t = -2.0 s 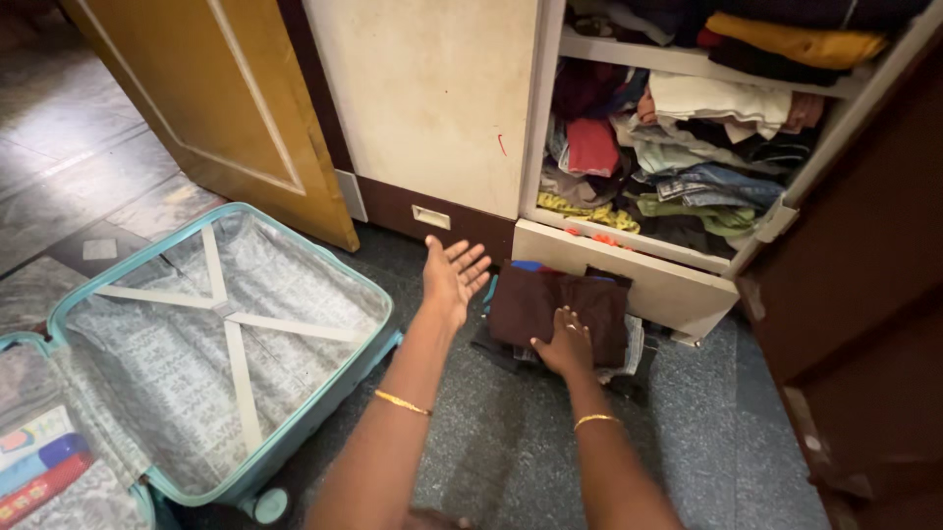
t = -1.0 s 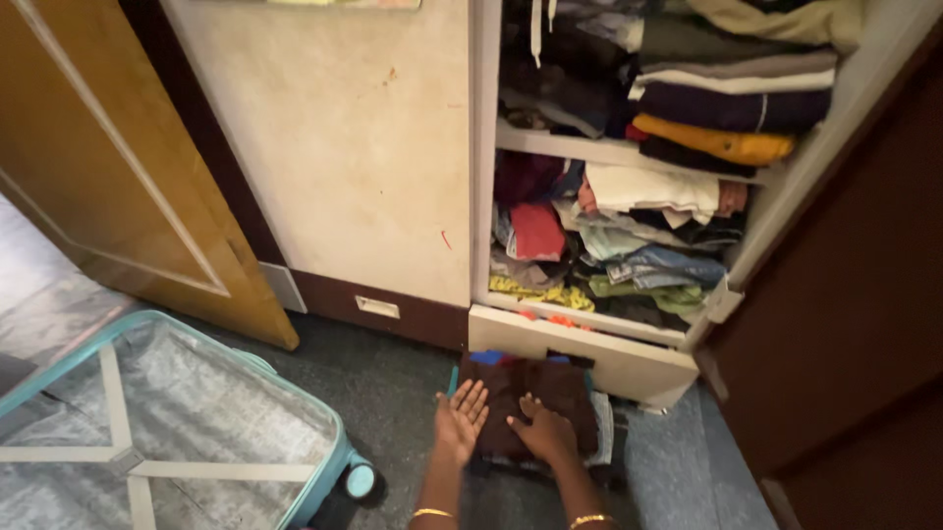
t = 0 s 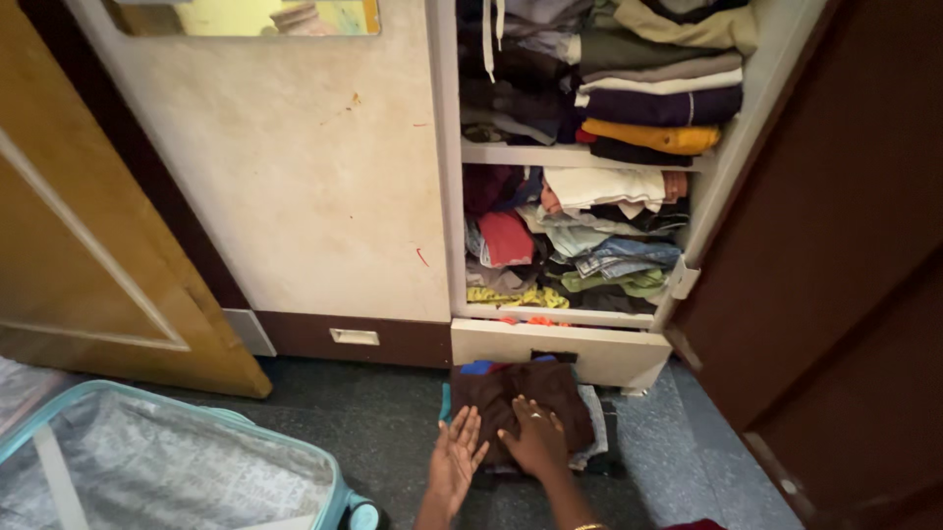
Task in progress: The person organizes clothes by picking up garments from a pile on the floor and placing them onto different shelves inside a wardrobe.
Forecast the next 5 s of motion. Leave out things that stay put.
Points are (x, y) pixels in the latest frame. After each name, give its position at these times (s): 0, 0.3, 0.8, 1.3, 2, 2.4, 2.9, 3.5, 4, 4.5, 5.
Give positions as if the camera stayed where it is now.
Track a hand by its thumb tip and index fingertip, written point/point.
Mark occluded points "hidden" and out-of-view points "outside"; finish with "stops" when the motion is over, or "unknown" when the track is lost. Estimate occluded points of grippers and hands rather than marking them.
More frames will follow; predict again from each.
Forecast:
dark brown garment with blue trim: (522, 409) (522, 409) (522, 409) (533, 390) (533, 397) (525, 401) (516, 402) (511, 399) (513, 402) stops
teal garment with neon stripe: (446, 400) (446, 400) (446, 400) (481, 406) (454, 395) stops
left hand: (443, 423)/(468, 408) (444, 429)/(466, 415) (457, 439)/(464, 444) (456, 421)/(472, 414) (434, 422)/(472, 405) (465, 429)/(469, 410) (480, 433)/(468, 410) (456, 433)/(456, 419) (441, 426)/(437, 404) (511, 395)/(511, 366) (487, 401)/(465, 379)
right hand: (501, 434)/(518, 399) (503, 444)/(516, 402) (496, 466)/(513, 400) (564, 388)/(564, 402) (509, 400)/(525, 403) (487, 439)/(494, 395) (493, 417)/(484, 385) (514, 397)/(505, 374) (511, 440)/(498, 398) (519, 393)/(517, 368) (523, 391)/(528, 363)

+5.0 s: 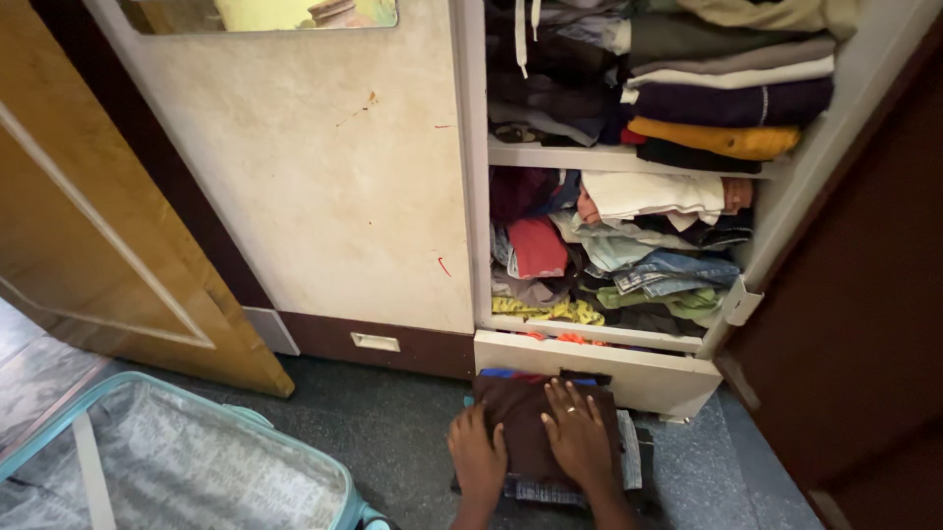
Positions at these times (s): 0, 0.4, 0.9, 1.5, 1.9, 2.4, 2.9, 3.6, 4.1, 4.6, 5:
dark brown garment with blue trim: (539, 427) (540, 429) (551, 426) (543, 423) (557, 446) (520, 438) (416, 475) (581, 440) (617, 412) (579, 345) (565, 390)
left hand: (503, 424)/(480, 399) (497, 423)/(479, 407) (524, 451)/(527, 420) (518, 421)/(513, 406) (538, 460)/(548, 431) (439, 400)/(461, 384) (311, 485)/(380, 456) (538, 448)/(560, 433) (572, 436)/(585, 409) (550, 396)/(547, 370) (545, 396)/(538, 374)
right hand: (544, 416)/(550, 385) (549, 431)/(563, 394) (550, 432)/(564, 398) (548, 433)/(563, 397) (556, 433)/(565, 375) (530, 431)/(525, 398) (448, 418)/(440, 415) (627, 389)/(604, 390) (675, 383)/(654, 373) (625, 345)/(619, 311) (599, 371)/(591, 367)

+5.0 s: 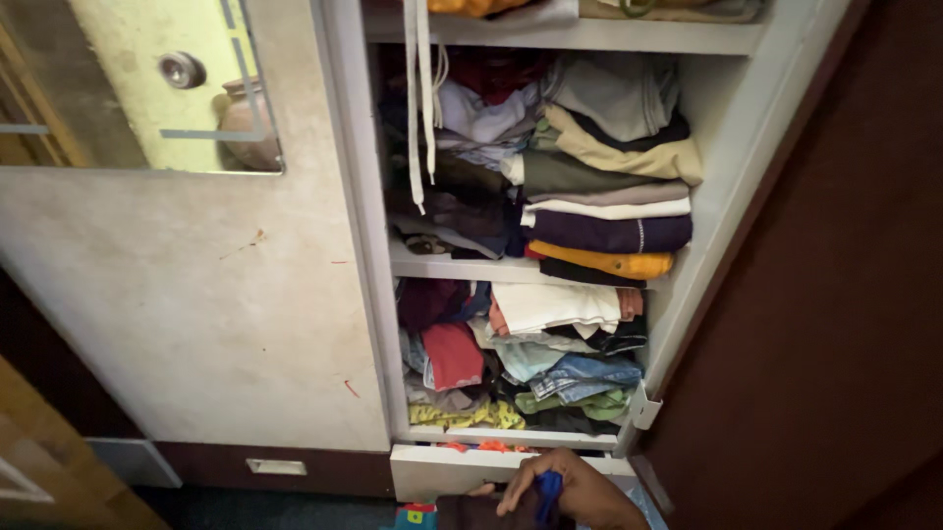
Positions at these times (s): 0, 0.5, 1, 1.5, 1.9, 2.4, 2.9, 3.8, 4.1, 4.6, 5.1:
dark brown garment with blue trim: (494, 511) (487, 502) (500, 515) outside outside outside (473, 501) (560, 292) (562, 306) (568, 311) (566, 317)
left hand: (478, 510)/(471, 479) (469, 513)/(462, 484) outside/(456, 502) outside/(471, 529) outside outside (436, 480)/(426, 454) (519, 293)/(502, 248) (531, 311)/(535, 275) (546, 311)/(539, 284) (540, 312)/(537, 286)
right hand: (519, 507)/(511, 503) (529, 490)/(523, 460) (538, 509)/(535, 490) outside/(546, 503) outside outside (534, 493)/(514, 454) (604, 270)/(607, 255) (581, 297)/(580, 281) (581, 324)/(581, 293) (585, 320)/(584, 296)

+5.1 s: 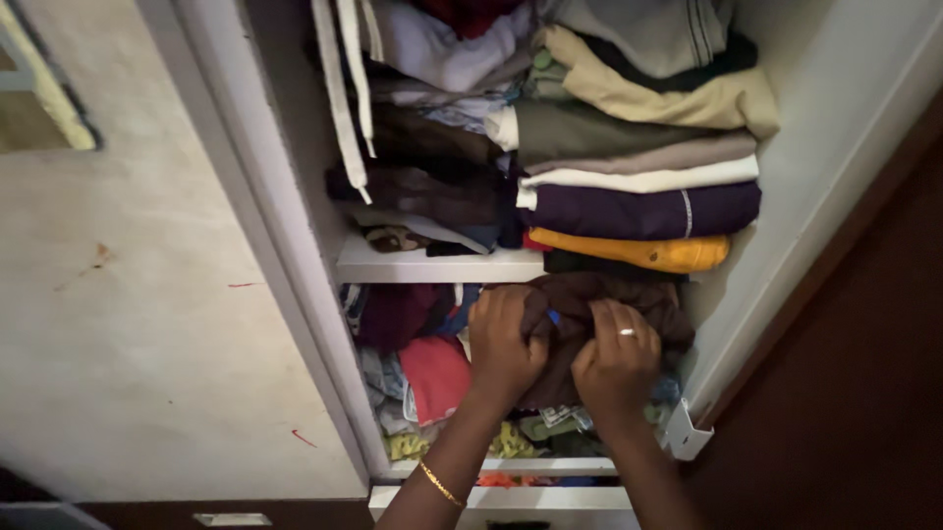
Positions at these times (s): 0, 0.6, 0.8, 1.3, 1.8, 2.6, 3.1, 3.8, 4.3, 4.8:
dark brown garment with blue trim: (575, 333) (567, 336) (554, 348) (433, 359) (413, 307) (428, 346) (430, 336) (425, 323) (431, 317) (430, 326)
left hand: (539, 327)/(533, 293) (538, 323)/(528, 284) (524, 336)/(527, 290) (392, 314)/(379, 258) (383, 286)/(348, 250) (420, 349)/(411, 317) (415, 309)/(407, 280) (410, 288)/(407, 285) (416, 268)/(411, 261) (433, 329)/(409, 279)
right hand: (600, 334)/(597, 301) (599, 323)/(594, 293) (587, 330)/(606, 290) (495, 308)/(488, 263) (437, 287)/(432, 273) (430, 340)/(427, 311) (428, 309)/(419, 278) (430, 349)/(433, 300) (421, 318)/(438, 275) (418, 271)/(432, 269)

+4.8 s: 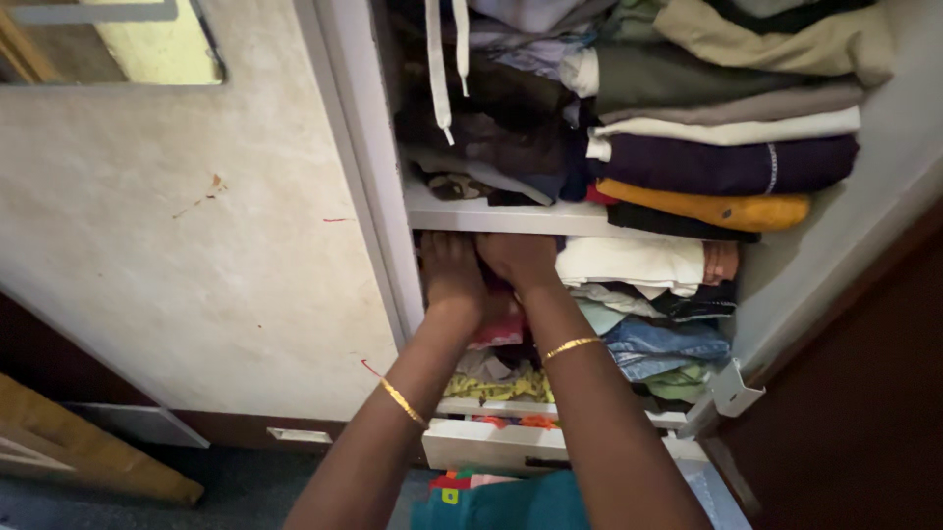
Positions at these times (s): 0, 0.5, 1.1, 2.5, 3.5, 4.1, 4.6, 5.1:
left hand: (484, 280)/(464, 228) (458, 242)/(456, 224) (453, 244)/(450, 233) (628, 329)/(615, 242) (598, 272)/(597, 247) (608, 258)/(606, 247) (610, 264)/(604, 231) (485, 357)/(484, 308)
right hand: (477, 220)/(488, 219) (466, 228)/(482, 216) (495, 280)/(495, 226) (630, 336)/(622, 337) (612, 322)/(604, 314) (629, 316)/(617, 307) (622, 315)/(611, 313) (622, 331)/(614, 345)

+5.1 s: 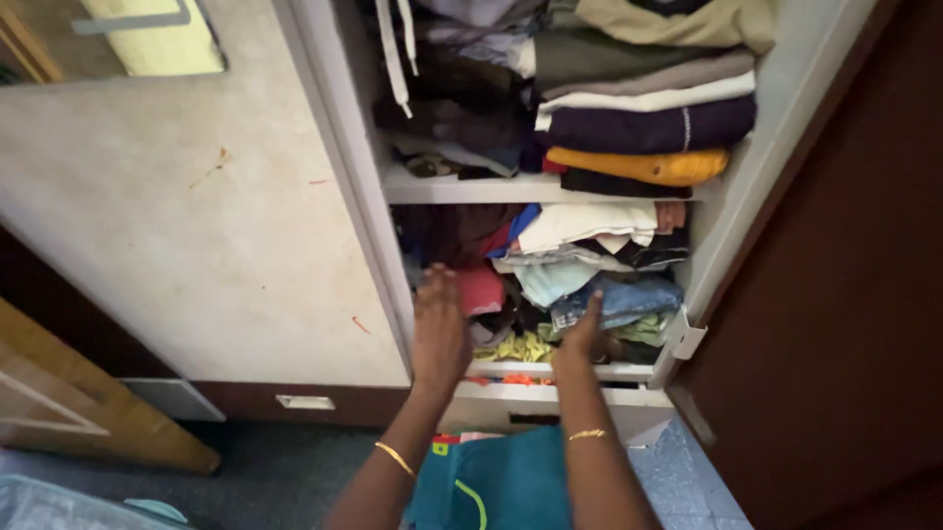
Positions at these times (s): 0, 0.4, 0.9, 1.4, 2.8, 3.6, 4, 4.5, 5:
left hand: (464, 318)/(459, 273) (452, 307)/(437, 275) (451, 287)/(449, 290) (455, 285)/(456, 283) (457, 387)/(454, 363) (473, 469)/(468, 430) (461, 506)/(458, 464) (455, 504)/(394, 490) (453, 509)/(399, 499)
right hand: (591, 296)/(588, 313) (463, 324)/(456, 328) (454, 309)/(449, 310) (459, 313)/(460, 316) (483, 372)/(501, 350) (488, 460)/(491, 416) (482, 504)/(499, 457) (541, 522)/(575, 500) outside/(574, 509)

